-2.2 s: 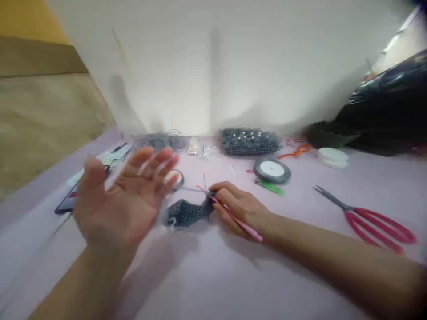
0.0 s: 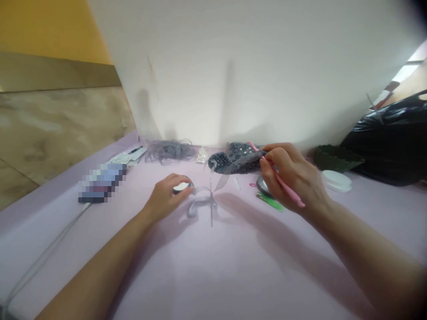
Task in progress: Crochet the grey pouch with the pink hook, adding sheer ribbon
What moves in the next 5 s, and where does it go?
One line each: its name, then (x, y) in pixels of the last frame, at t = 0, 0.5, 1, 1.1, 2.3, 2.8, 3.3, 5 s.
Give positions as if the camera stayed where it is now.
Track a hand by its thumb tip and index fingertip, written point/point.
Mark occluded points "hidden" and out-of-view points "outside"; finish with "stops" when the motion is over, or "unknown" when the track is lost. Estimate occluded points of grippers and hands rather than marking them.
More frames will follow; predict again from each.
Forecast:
pink crochet hook: (277, 176) (292, 165) (306, 159) (302, 160) (256, 188) (257, 190) (255, 189) (252, 198)
grey crocheted pouch in progress: (232, 163) (241, 151) (250, 140) (248, 142) (220, 179) (219, 180) (218, 182) (215, 191)
small spool of sheer grey ribbon: (181, 188) (173, 196) stops
sheer grey ribbon strand: (204, 197) (220, 183) (172, 158) (193, 174) (209, 230) (211, 234) hidden (211, 236)
left hand: (193, 191)/(192, 184) (203, 201)/(195, 209) (150, 154)/(147, 154) (160, 160)/(156, 155) (204, 177)/(214, 175) (196, 183)/(206, 183) unknown
right hand: (263, 163)/(264, 167) (279, 153)/(279, 157) (295, 146)/(294, 149) (290, 150)/(290, 152) (245, 176)/(247, 182) (246, 178)/(247, 184) (246, 179)/(246, 185) (239, 187)/(238, 193)

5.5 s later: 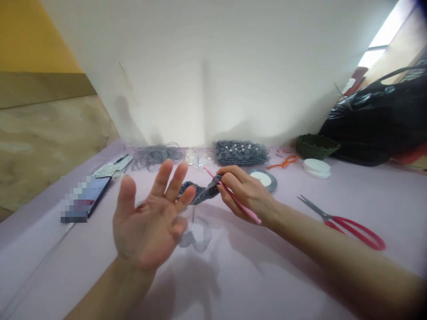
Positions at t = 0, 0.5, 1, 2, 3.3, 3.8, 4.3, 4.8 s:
pink crochet hook: (233, 196) (232, 199) (234, 201) (231, 204) (226, 212) (230, 208) (223, 193) (223, 206)
grey crocheted pouch in progress: (198, 192) (196, 194) (198, 195) (200, 198) (190, 216) (186, 217) (200, 211) (198, 225)
sheer grey ribbon strand: (193, 233) (181, 212) (184, 192) (186, 174) (182, 185) (185, 187) (187, 187) (185, 192)
left hand: (135, 173)/(171, 164) (181, 158)/(184, 134) unknown
right hand: (222, 188)/(223, 193) (221, 190)/(223, 194) (222, 190)/(223, 196) (218, 196)/(217, 198) (215, 208)/(213, 213) (215, 204)/(212, 216) (211, 188)/(218, 201) (210, 200)/(215, 210)

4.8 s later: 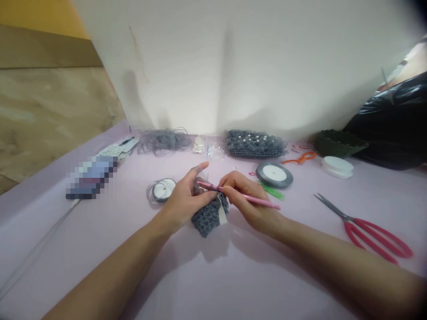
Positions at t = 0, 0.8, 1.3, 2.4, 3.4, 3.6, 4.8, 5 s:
pink crochet hook: (239, 196) (240, 203) (244, 204) (239, 208) (237, 216) (238, 216) (242, 206) (242, 207)
grey crocheted pouch in progress: (209, 213) (208, 222) (197, 214) (185, 214) (185, 219) (193, 220) (181, 218) (183, 219)
left hand: (219, 191)/(208, 164) (220, 193)/(213, 168) (211, 191)/(211, 168) (200, 191)/(209, 173) (198, 199)/(213, 181) (204, 202)/(215, 180) (190, 198)/(209, 183) (191, 197)/(211, 185)
right hand: (225, 188)/(230, 200) (228, 198)/(231, 202) (230, 199)/(233, 201) (227, 203)/(228, 205) (223, 206)/(225, 214) (221, 206)/(225, 213) (227, 202)/(229, 209) (227, 203)/(230, 210)

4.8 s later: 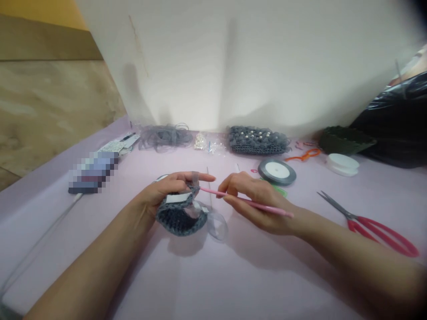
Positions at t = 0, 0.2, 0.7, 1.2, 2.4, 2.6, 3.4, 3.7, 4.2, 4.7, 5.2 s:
pink crochet hook: (244, 202) (245, 203) (239, 210) (242, 205) (242, 206) (243, 203) (246, 206) (247, 201) (249, 198) (245, 187) (243, 192)
grey crocheted pouch in progress: (182, 213) (184, 215) (184, 213) (183, 212) (203, 209) (194, 206) (194, 210) (188, 209) (184, 216) (187, 216) (186, 212)
left hand: (191, 193)/(211, 179) (193, 193)/(213, 181) (195, 191)/(212, 175) (192, 190)/(211, 178) (208, 188)/(215, 166) (201, 184)/(211, 168) (202, 190)/(210, 166) (196, 189)/(210, 171) (194, 193)/(214, 183) stops
right hand: (229, 198)/(231, 205) (229, 200)/(232, 207) (226, 202)/(228, 207) (226, 200)/(228, 207) (228, 195)/(231, 202) (229, 196)/(232, 202) (230, 198)/(234, 203) (231, 197)/(234, 203) (231, 198)/(232, 205) (228, 182)/(229, 196) (226, 188)/(228, 199)

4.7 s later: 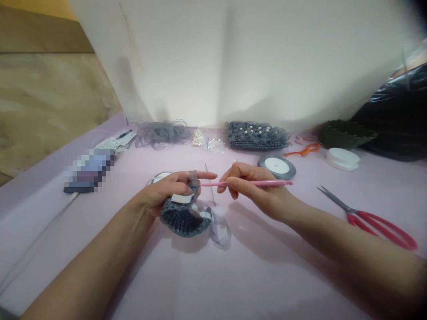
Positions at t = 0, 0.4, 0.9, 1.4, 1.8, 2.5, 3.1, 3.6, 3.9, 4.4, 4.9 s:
pink crochet hook: (244, 184) (242, 189) (237, 180) (240, 185) (250, 203) (245, 184) (245, 189) (248, 195) (242, 180) (229, 175) (233, 173)
grey crocheted pouch in progress: (185, 214) (184, 210) (187, 211) (182, 212) (192, 213) (194, 212) (195, 213) (189, 211) (196, 209) (201, 208) (204, 200)
sheer grey ribbon strand: (193, 177) (192, 176) (194, 179) (192, 178) (195, 180) (198, 178) (197, 178) (195, 176) (198, 175) (201, 174) (205, 172)
left hand: (194, 193)/(214, 176) (193, 191)/(212, 177) (197, 196)/(213, 181) (190, 193)/(211, 180) (195, 195)/(214, 180) (199, 194)/(214, 179) (200, 190)/(216, 175) (195, 184)/(214, 175) (199, 189)/(214, 175) (209, 189)/(216, 171) (207, 178)/(218, 172)
right hand: (226, 179)/(228, 193) (225, 185)/(227, 196) (226, 176)/(235, 188) (226, 184)/(230, 193) (231, 200)/(235, 208) (230, 180)/(232, 194) (229, 187)/(231, 195) (232, 194)/(233, 199) (231, 177)/(238, 190) (230, 170)/(236, 180) (236, 169)/(241, 175)

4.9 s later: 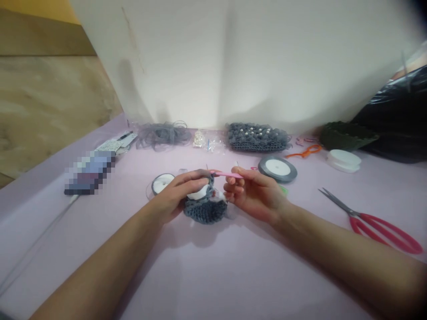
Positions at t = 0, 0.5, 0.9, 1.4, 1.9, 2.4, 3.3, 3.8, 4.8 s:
pink crochet hook: (234, 175) (235, 174) (235, 175) (241, 177) (249, 181) (255, 192) (254, 190) (249, 202) (249, 204)
grey crocheted pouch in progress: (205, 203) (214, 197) (217, 191) (201, 207) (197, 210) (194, 201) (195, 200) (197, 204) (187, 222)
sheer grey ribbon strand: (206, 174) (196, 169) (199, 169) (195, 169) (195, 170) (192, 167) (191, 166) (193, 168) (196, 176)
left hand: (208, 180)/(219, 174) (208, 186)/(211, 163) (214, 189)/(214, 165) (211, 181)/(211, 161) (209, 188)/(212, 163) (208, 187)/(207, 158) (208, 186)/(207, 158) (209, 188)/(210, 160) (197, 187)/(218, 171)
right hand: (237, 171)/(242, 177) (241, 171)/(246, 175) (237, 169)/(242, 176) (236, 170)/(243, 181) (238, 177)/(243, 189) (239, 190)/(245, 200) (237, 188)/(243, 200) (234, 200)/(238, 206) (234, 204)/(237, 209)

